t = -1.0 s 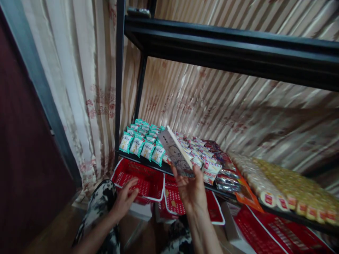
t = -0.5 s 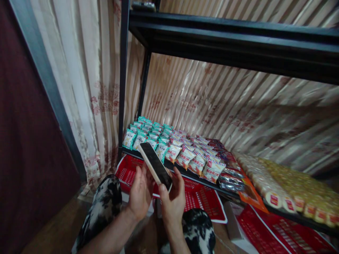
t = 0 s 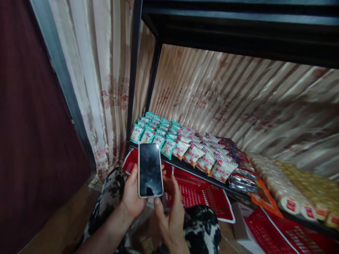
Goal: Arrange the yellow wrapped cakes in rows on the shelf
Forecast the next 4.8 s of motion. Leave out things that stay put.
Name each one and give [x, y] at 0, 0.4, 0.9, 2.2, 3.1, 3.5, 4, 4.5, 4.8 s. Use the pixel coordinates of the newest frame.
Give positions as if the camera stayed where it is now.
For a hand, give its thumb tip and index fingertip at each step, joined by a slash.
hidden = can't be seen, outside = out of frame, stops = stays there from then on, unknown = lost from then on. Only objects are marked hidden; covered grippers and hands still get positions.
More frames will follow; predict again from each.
smartphone in a light case: [150, 170] [151, 177] [156, 185] [156, 155] stops
left hand: [139, 165]/[158, 163] [141, 169]/[158, 168] [148, 176]/[164, 179] [150, 151]/[160, 152] [152, 154]/[161, 156] stops
right hand: [156, 197]/[171, 177] [178, 200]/[177, 183] [176, 195]/[171, 181] [165, 163]/[164, 155] [170, 165]/[167, 158] stops

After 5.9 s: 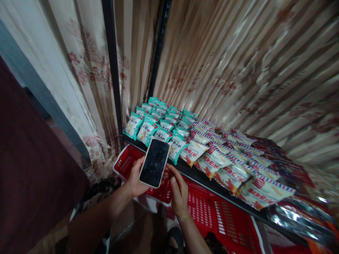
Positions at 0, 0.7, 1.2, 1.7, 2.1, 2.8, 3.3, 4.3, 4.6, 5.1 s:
smartphone in a light case: [155, 162] [155, 163] [155, 164] [157, 164] [159, 166] [161, 167] stops
left hand: [146, 157]/[161, 162] [147, 158]/[161, 161] [147, 158]/[162, 160] [149, 157]/[163, 158] [150, 158]/[166, 162] [152, 160]/[167, 162] [151, 160]/[167, 163] [153, 162]/[167, 164] stops
right hand: [172, 178]/[168, 166] [171, 177]/[167, 166] [173, 177]/[168, 166] [176, 176]/[174, 166] [186, 178]/[177, 169] [180, 188]/[169, 176] [179, 190]/[167, 178] [176, 186]/[166, 177] [176, 186]/[166, 177] [172, 185]/[162, 175]

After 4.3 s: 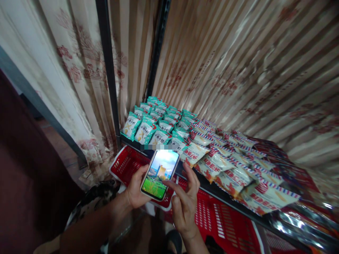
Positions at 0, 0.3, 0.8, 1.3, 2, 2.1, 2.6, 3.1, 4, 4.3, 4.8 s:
smartphone in a light case: [160, 174] [160, 173] [161, 174] [161, 173] [156, 168] [156, 167] [155, 165] stops
left hand: [150, 165]/[165, 169] [151, 165]/[166, 169] [151, 165]/[164, 168] [151, 165]/[169, 171] [146, 161]/[164, 163] [146, 161]/[163, 163] [144, 159]/[162, 161] [144, 159]/[161, 159] stops
right hand: [176, 195]/[164, 183] [175, 195]/[164, 184] [170, 193]/[161, 181] [195, 181]/[213, 166] [187, 181]/[194, 163] [184, 181]/[190, 163] [179, 180]/[184, 164] [179, 180]/[183, 163] [177, 181]/[181, 164] stops

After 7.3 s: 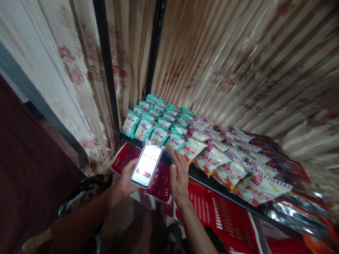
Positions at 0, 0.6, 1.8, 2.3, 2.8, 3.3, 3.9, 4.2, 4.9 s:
smartphone in a light case: [147, 165] [142, 166] [138, 172] [138, 165] [139, 168] [140, 171] [136, 180] [138, 178] [129, 168]
left hand: [140, 159]/[153, 161] [136, 160]/[149, 163] [137, 166]/[143, 171] [134, 161]/[141, 164] unknown
right hand: [172, 166]/[172, 154] [166, 164]/[164, 154] [156, 166]/[154, 161] [161, 164]/[160, 157] [158, 165]/[156, 159] [165, 167]/[162, 161] [172, 167]/[169, 158] [165, 159]/[162, 149] [142, 146]/[134, 140]

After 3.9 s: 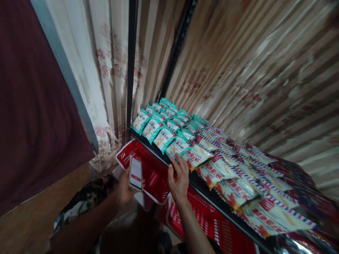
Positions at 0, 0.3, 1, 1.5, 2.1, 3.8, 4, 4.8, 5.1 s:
smartphone in a light case: [136, 173] [138, 172] [132, 160] [131, 156] [133, 160] [145, 169] [145, 168] stops
left hand: [132, 168]/[138, 170] [133, 167]/[140, 169] [128, 156]/[135, 158] [127, 150]/[134, 155] [131, 156]/[136, 157] [149, 176]/[146, 168] [148, 181]/[146, 169] unknown
right hand: [171, 167]/[170, 158] [167, 159]/[165, 147] [147, 143]/[141, 135] [149, 138]/[144, 133] [150, 148]/[146, 139] [237, 199]/[260, 198] [236, 198]/[259, 197] [237, 200]/[274, 207] [236, 199]/[279, 209]

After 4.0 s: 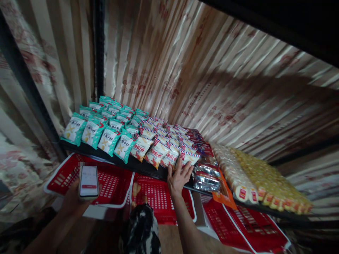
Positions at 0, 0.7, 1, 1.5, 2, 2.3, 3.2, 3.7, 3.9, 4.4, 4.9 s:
smartphone in a light case: [89, 181] [87, 182] [86, 182] [85, 183] [83, 185] [81, 183] [76, 179] [75, 177] [74, 178] [76, 179] [77, 177]
right hand: [170, 166]/[181, 159] [171, 167]/[187, 161] [170, 167]/[188, 161] [171, 167]/[187, 161] [170, 169]/[182, 162] [170, 170]/[182, 163] [142, 164]/[143, 152] [118, 162]/[116, 149] [120, 161]/[118, 150] [99, 164]/[96, 152] [103, 162]/[102, 149]

